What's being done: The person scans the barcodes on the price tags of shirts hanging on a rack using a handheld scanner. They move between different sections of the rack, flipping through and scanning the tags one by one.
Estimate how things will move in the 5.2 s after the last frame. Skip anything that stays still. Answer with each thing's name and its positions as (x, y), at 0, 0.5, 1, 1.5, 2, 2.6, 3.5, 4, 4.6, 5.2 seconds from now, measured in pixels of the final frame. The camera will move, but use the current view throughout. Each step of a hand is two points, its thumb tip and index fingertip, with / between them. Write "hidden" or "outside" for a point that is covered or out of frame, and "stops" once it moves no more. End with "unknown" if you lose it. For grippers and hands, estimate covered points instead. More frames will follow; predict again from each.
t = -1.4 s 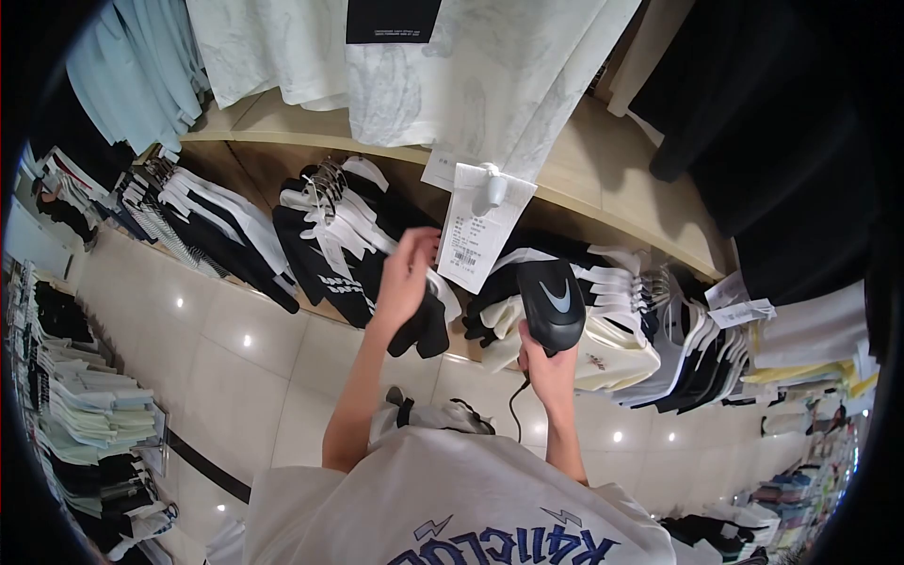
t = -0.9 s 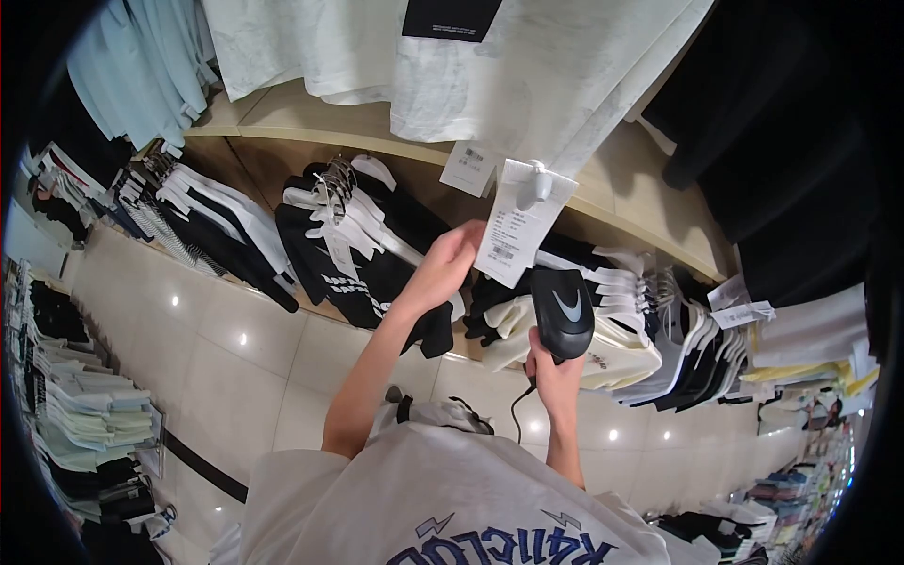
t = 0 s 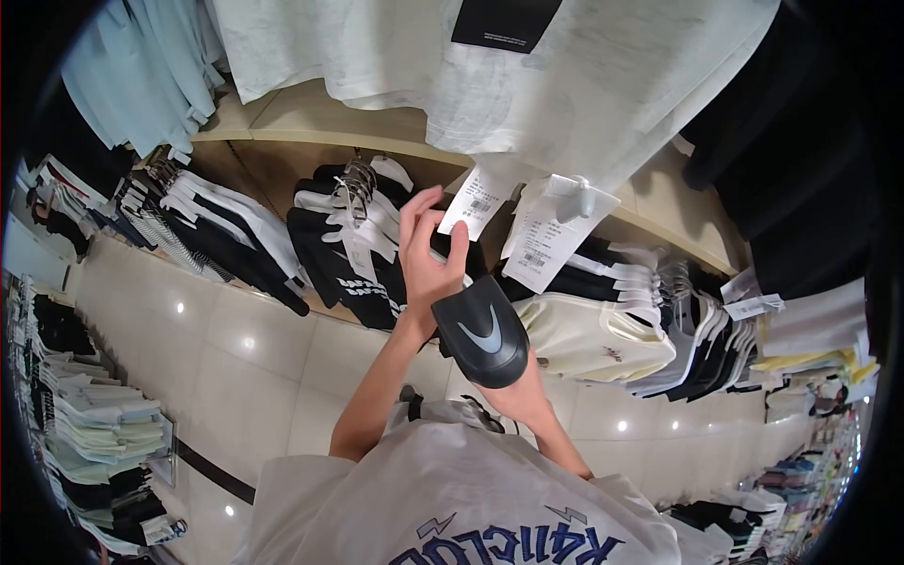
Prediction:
black handheld barcode scanner: (482, 332) (489, 293) (494, 278) (498, 276) (519, 282) (504, 282) (501, 272) (498, 270) (483, 312) (616, 396)
white barcode price tag: (476, 202) (484, 207) (477, 217) (486, 210) (526, 202) (526, 202) (526, 202) (526, 202) (526, 202) hidden
white barcode price tag: (498, 171) (498, 171) (498, 171) (498, 171) (498, 171) (492, 191) (483, 210) (476, 206) (471, 194) hidden
left hand: (459, 224)/(452, 216) (472, 241)/(464, 228) (461, 251)/(450, 235) (467, 251)/(459, 233) (479, 225)/(481, 219) (482, 214)/(471, 222) (464, 248)/(454, 243) (458, 245)/(439, 250) (461, 264)/(460, 257) (558, 431)/(559, 420)
right hand: (465, 367)/(474, 344) (457, 325)/(466, 314) (458, 302)/(460, 303) (457, 305)/(460, 300) (481, 308)/(483, 311) (467, 315)/(472, 305) (466, 302)/(465, 304) (462, 296)/(463, 302) (452, 339)/(462, 326) (590, 412)/(588, 408)

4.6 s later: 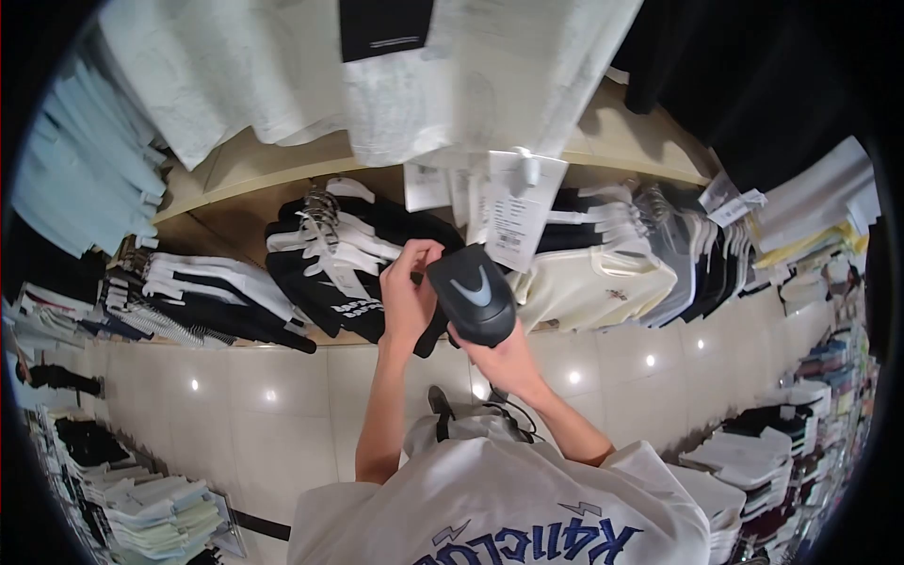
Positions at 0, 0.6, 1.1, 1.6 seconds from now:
black handheld barcode scanner: (473, 294) (629, 334) (702, 346) (724, 314)
left hand: (439, 255)/(436, 249) (584, 384)/(582, 373) (675, 386)/(670, 375) (703, 261)/(703, 242)
right hand: (452, 328)/(457, 313) (609, 356)/(605, 354) (691, 360)/(688, 356) (712, 324)/(713, 318)

